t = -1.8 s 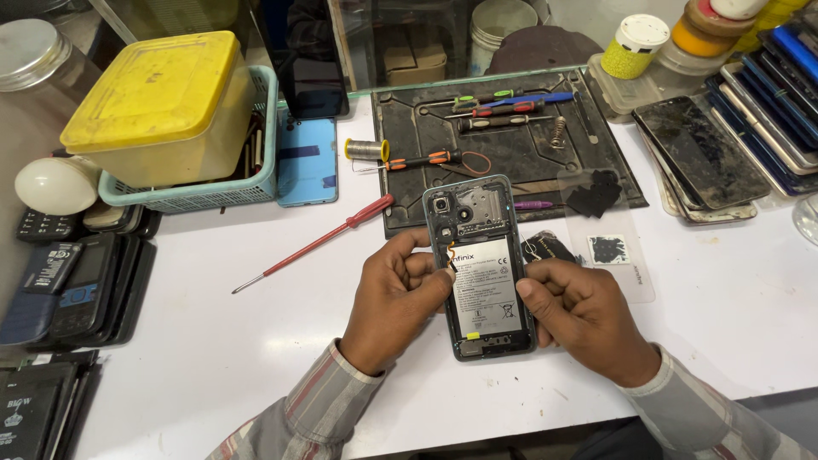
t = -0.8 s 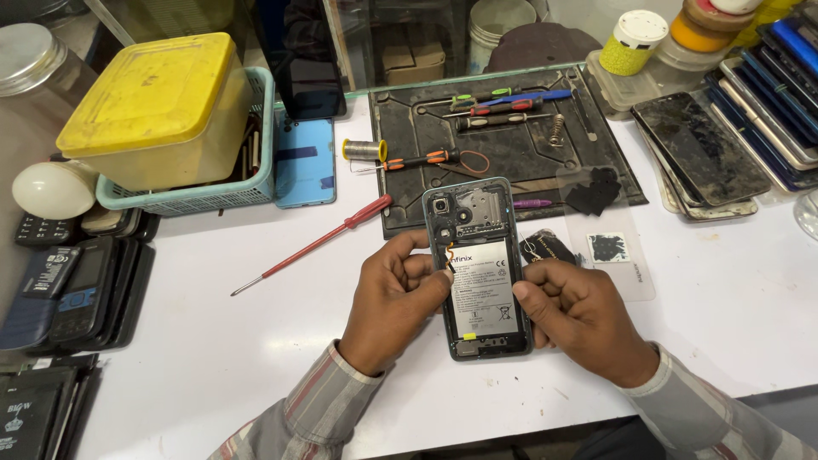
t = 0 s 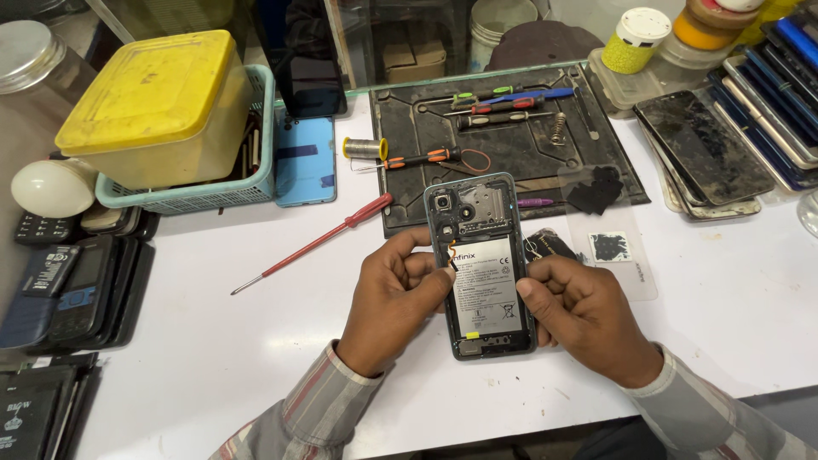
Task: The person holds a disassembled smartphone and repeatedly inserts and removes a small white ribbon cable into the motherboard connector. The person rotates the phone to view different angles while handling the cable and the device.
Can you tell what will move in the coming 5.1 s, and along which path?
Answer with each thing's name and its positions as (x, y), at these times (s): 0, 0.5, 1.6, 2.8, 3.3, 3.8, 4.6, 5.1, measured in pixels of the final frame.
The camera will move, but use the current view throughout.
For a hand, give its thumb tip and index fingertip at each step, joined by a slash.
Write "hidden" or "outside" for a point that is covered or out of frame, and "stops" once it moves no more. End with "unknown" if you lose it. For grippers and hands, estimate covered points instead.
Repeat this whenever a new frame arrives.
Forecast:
blue smartphone with exposed battery: (479, 266) (481, 266) (443, 244) (437, 272) (441, 300) stops
small metal SIM ejector pin: hidden hidden hidden (530, 232) (547, 229) (542, 237) (504, 251) (499, 253)
left hand: (449, 272)/(455, 239) (450, 267)/(455, 242) (418, 247)/(427, 217) (421, 253)/(435, 232) (450, 287)/(458, 261) (464, 292)/(445, 259) (475, 296)/(454, 264) (480, 300)/(455, 262)
right hand: (524, 290)/(519, 295) (526, 289)/(519, 293) (536, 251)/(554, 258) (543, 241)/(541, 233) (537, 244)/(531, 216) (537, 250)/(535, 227) (517, 256)/(516, 243) (509, 259)/(511, 246)

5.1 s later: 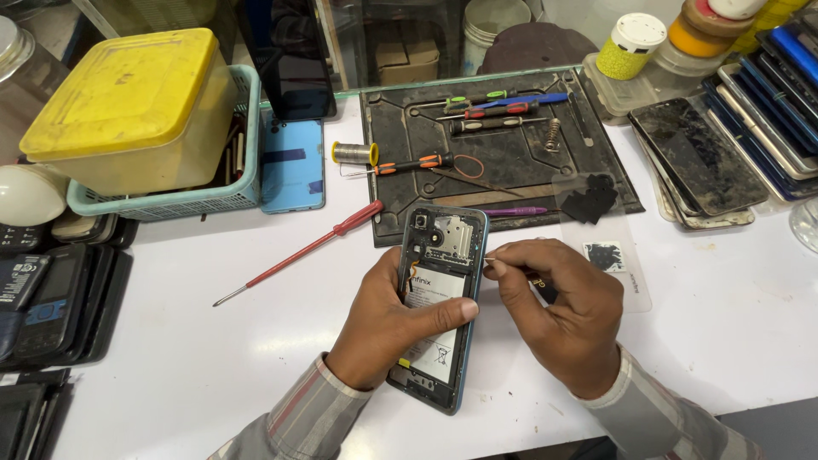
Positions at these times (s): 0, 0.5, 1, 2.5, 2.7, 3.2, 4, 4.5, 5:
blue smartphone with exposed battery: (437, 307) (435, 302) (440, 307) (425, 288) (427, 283) (437, 250) (445, 248) (459, 249) (445, 248)
small metal SIM ejector pin: (491, 261) (494, 258) (490, 255) (515, 269) hidden hidden hidden hidden hidden
left hand: (471, 309)/(446, 268) (468, 304)/(441, 267) (483, 308)/(444, 254) (430, 274)/(416, 244) (421, 270)/(410, 241) (430, 256)/(417, 225) (410, 243)/(388, 184) (408, 244)/(411, 213) (391, 243)/(375, 182)
right hand: (501, 267)/(502, 254) (495, 268)/(498, 247) (499, 259)/(495, 258) (495, 259)/(492, 259) (489, 266)/(492, 241) (435, 336)/(454, 226) (455, 335)/(457, 231) (523, 278)/(445, 263) (477, 304)/(459, 243)

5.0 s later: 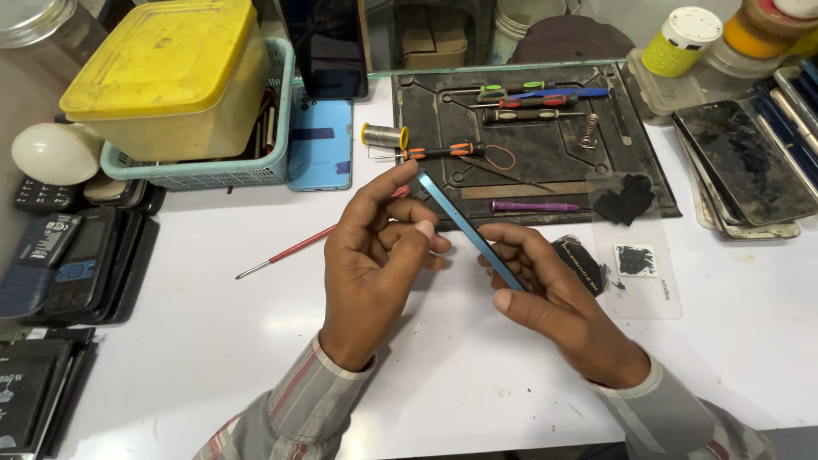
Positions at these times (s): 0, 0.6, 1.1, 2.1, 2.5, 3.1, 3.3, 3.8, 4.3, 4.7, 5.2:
blue smartphone with exposed battery: (473, 239) (480, 245) (479, 244) (469, 244) (469, 243) (465, 237) (463, 238) (420, 235) (440, 268) (454, 298) (447, 293)
small metal SIM ejector pin: hidden hidden hidden hidden hidden hidden hidden (512, 254) (526, 229) (524, 228) (515, 226)
left hand: (419, 230)/(407, 167) (418, 223)/(411, 173) (411, 219)/(410, 179) (392, 212)/(404, 195) (395, 208)/(405, 181) (480, 257)/(467, 216) (455, 231)/(462, 215) (409, 207)/(420, 202) (452, 246)/(452, 232) (468, 264)/(471, 255) (460, 259)/(461, 253)
right hand: (501, 298)/(484, 236) (489, 306)/(490, 231) (487, 309)/(496, 229) (474, 308)/(502, 227) (473, 305)/(500, 228) (509, 292)/(478, 255) (510, 269)/(473, 261) (534, 263)/(540, 250) (530, 243)/(530, 229) (548, 240)/(553, 223) (532, 241)/(530, 215)

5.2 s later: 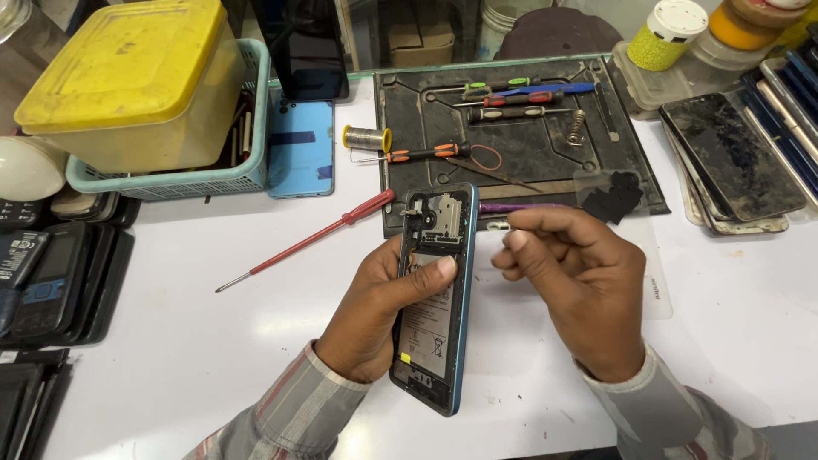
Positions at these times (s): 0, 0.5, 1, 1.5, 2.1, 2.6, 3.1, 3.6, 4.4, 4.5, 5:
blue smartphone with exposed battery: (435, 296) (436, 301) (430, 306) (434, 316) (439, 320) (445, 311) (445, 304) (445, 306) (442, 302) (446, 309) (442, 329)
small metal SIM ejector pin: (501, 226) (526, 234) (521, 229) (501, 249) (504, 256) (499, 247) (492, 249) (488, 249) (508, 234) (507, 234) (500, 254)
left hand: (446, 261)/(448, 254) (402, 233)/(437, 245) (394, 225)/(430, 236) (439, 255)/(455, 261) (447, 262)/(461, 270) (463, 273)/(460, 258) (472, 274)/(456, 252) (477, 276)/(455, 250) (470, 273)/(454, 248) (472, 277)/(454, 248) (467, 292)/(463, 259)
right hand: (519, 241)/(516, 214) (531, 239)/(517, 227) (526, 239)/(527, 212) (507, 257)/(504, 239) (509, 265)/(505, 251) (499, 257)/(497, 242) (502, 250)/(492, 250) (498, 250)/(490, 253) (522, 232)/(513, 236) (525, 231)/(517, 234) (502, 259)/(484, 252)

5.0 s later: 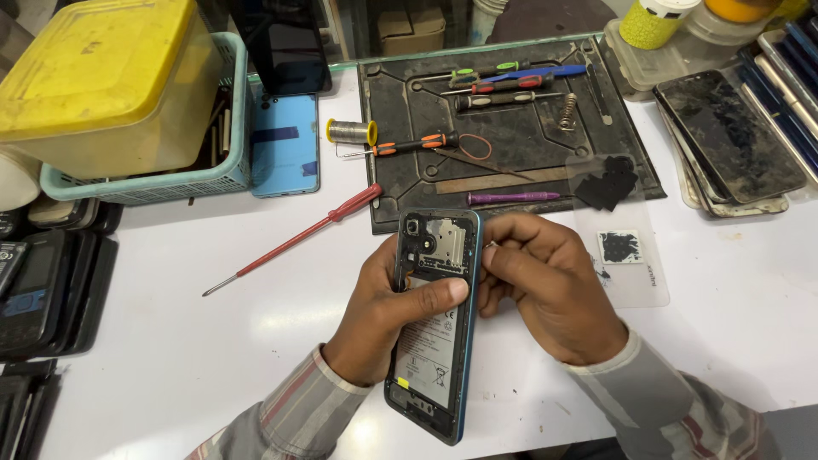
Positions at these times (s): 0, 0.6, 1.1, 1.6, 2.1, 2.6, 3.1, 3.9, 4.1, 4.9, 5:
blue smartphone with exposed battery: (433, 323) (425, 326) (428, 326) (430, 292) (434, 261) (446, 250) (455, 239) (465, 231) (466, 229) (479, 218) (478, 219)
small metal SIM ejector pin: (491, 245) hidden hidden hidden (495, 225) (495, 225) hidden hidden hidden hidden hidden
left hand: (456, 286)/(454, 252) (448, 290)/(447, 253) (454, 291)/(450, 253) (433, 266)/(436, 227) (417, 251)/(417, 208) (421, 241)/(425, 211) (406, 264)/(432, 205) (426, 269)/(441, 206) (431, 277)/(443, 206) (451, 311)/(464, 225) (452, 311)/(464, 225)
right hand: (493, 250)/(474, 244) (489, 260)/(479, 273) (496, 255)/(486, 271) (501, 237)/(485, 240) (551, 215)/(548, 189) (516, 290)/(508, 259) (512, 284)/(496, 283) (521, 273)/(501, 268) (522, 271)/(501, 266) (532, 265)/(511, 255) (533, 265)/(511, 255)

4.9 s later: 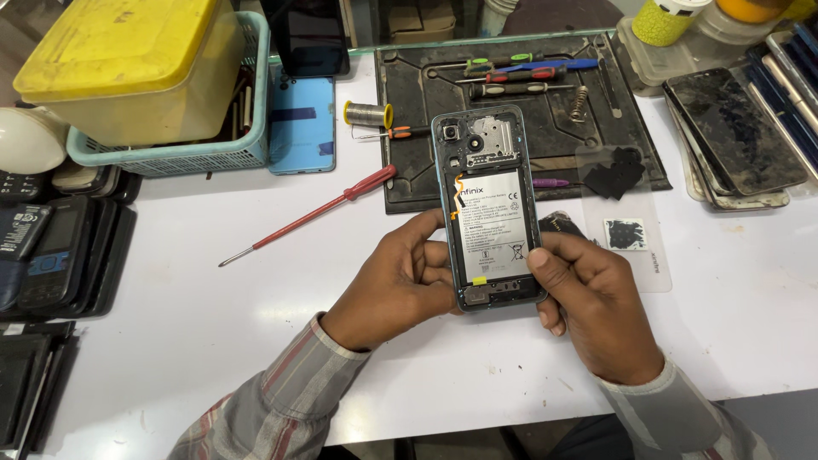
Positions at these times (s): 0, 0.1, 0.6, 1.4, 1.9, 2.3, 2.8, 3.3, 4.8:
blue smartphone with exposed battery: (487, 208) (486, 208) (484, 207) (481, 208) (484, 207) (477, 210) (466, 219) (458, 227) (444, 242)
left hand: (458, 297)/(473, 215) (459, 296)/(473, 214) (459, 294)/(470, 217) (450, 260)/(457, 225) (442, 255)/(459, 221) (424, 232)/(443, 207) (414, 215)/(423, 204) (402, 216)/(416, 210) (432, 229)/(430, 200)
right hand: (538, 255)/(517, 247) (538, 255)/(517, 247) (532, 259)/(513, 250) (531, 261)/(512, 250) (535, 259)/(517, 248) (532, 264)/(513, 249) (524, 271)/(507, 258) (519, 277)/(504, 262) (498, 300)/(486, 279)

